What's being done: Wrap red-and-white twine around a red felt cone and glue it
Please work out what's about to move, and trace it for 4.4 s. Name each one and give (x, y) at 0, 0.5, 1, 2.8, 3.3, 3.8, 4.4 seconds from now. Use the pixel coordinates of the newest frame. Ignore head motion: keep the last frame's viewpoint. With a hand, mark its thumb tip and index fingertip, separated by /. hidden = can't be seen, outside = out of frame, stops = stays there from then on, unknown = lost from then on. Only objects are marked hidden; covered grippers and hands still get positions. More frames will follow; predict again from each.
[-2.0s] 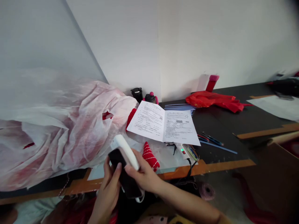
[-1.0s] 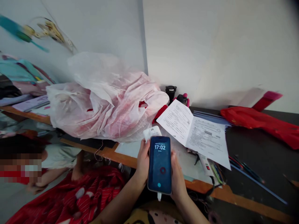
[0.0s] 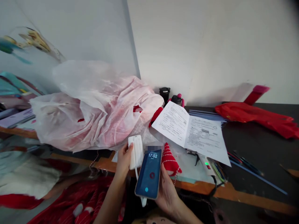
smartphone: (149, 172) (150, 154) (146, 147) (146, 159) (149, 166) (153, 166) (158, 161)
white power bank: (136, 151) (140, 147) stops
left hand: (135, 143)/(134, 141) (137, 149)/(135, 150) (139, 162)/(134, 159) (155, 164)/(136, 148) unknown
right hand: (162, 162)/(149, 166) (163, 147)/(144, 149) (158, 143)/(145, 137) (171, 144)/(133, 146) (169, 153)/(141, 158) (167, 155)/(144, 159) (171, 154)/(148, 155)

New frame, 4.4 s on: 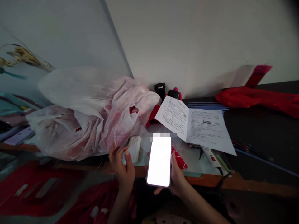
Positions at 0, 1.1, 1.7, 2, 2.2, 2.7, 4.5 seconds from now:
smartphone: (160, 160) (152, 163) (148, 158) stops
folded printed paper sheet: (188, 125) (188, 125) (188, 125) (188, 125) (198, 125) (189, 122) (184, 120)
white hot glue gun: (209, 155) (209, 155) (209, 155) (209, 155) (209, 155) (209, 155) (252, 151)
left hand: (127, 153)/(129, 149) (138, 152)/(159, 151) (140, 144)/(152, 146) (149, 144)/(148, 144) (155, 139)/(151, 135) (177, 127)/(164, 107) (160, 121)/(156, 118)
right hand: (172, 151)/(150, 155) (160, 156)/(154, 151) (199, 161)/(196, 165) (201, 150)/(200, 148) (182, 143)/(180, 135) (173, 148)/(171, 148) (250, 156)/(264, 151)

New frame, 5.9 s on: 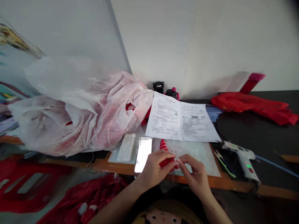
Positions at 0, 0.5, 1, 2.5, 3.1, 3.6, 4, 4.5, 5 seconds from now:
left hand: (176, 163)/(178, 159) (166, 172)/(172, 173) (146, 184)/(149, 186) (140, 195)/(140, 202) (129, 186)/(125, 198) (142, 188)/(143, 193) (145, 184)/(144, 192) (150, 184)/(146, 193) (130, 179)/(129, 193)
right hand: (178, 161)/(178, 169) (171, 169)/(170, 176) (151, 180)/(151, 189) (146, 193)/(146, 200) (141, 202)/(139, 185) (147, 189)/(139, 189) (148, 186)/(144, 187) (150, 186)/(147, 191) (179, 169)/(180, 181)

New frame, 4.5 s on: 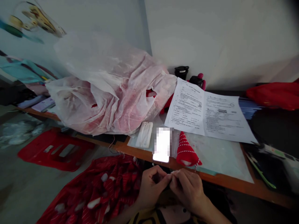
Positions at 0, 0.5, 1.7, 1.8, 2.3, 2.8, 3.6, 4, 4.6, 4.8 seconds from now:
left hand: (172, 174)/(166, 181) (151, 165)/(149, 177) (165, 171)/(162, 181) (166, 173)/(163, 183) (159, 169)/(158, 160) (174, 185)/(173, 174) (125, 159)/(130, 165) (129, 158)/(130, 155) (131, 157)/(133, 153) (131, 158)/(133, 157)
right hand: (173, 176)/(169, 180) (210, 166)/(209, 179) (171, 178)/(165, 179) (172, 174)/(168, 178) (206, 159)/(205, 169) (177, 174)/(176, 170) (174, 196)/(170, 178) (162, 182)/(158, 170) (166, 162)/(166, 151) (164, 159)/(165, 147)

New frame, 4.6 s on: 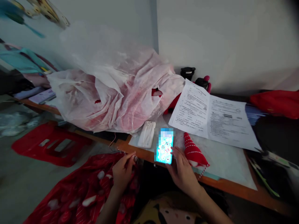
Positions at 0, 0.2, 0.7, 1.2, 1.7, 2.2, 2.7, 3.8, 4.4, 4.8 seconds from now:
left hand: (133, 157)/(134, 153) (133, 158)/(135, 157) (138, 159)/(133, 172) (134, 159)/(137, 167) (137, 161)/(137, 171) (136, 160)/(139, 155) (137, 158)/(136, 162) (135, 159)/(133, 155) (138, 159)/(137, 157) (143, 159)/(141, 157)
right hand: (169, 164)/(169, 153) (167, 161)/(169, 149) (162, 157)/(164, 149) (163, 150)/(168, 139) (162, 150)/(169, 139) (163, 146)/(171, 135) (163, 145)/(172, 134) (162, 146)/(169, 134) (159, 153)/(168, 140) (161, 158)/(170, 138)

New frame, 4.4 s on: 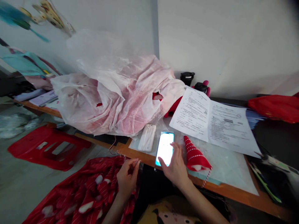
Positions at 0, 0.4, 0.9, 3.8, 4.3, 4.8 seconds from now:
smartphone: (165, 149) (167, 148) (166, 149) (250, 100) (243, 103) (223, 109)
left hand: (139, 162)/(137, 161) (143, 163)/(142, 161) (148, 153)/(150, 143) unknown
right hand: (160, 156)/(169, 144) (161, 162)/(170, 142) (166, 167)/(182, 143) (244, 121)/(251, 96) (240, 123)/(247, 97) (226, 122)/(227, 104)

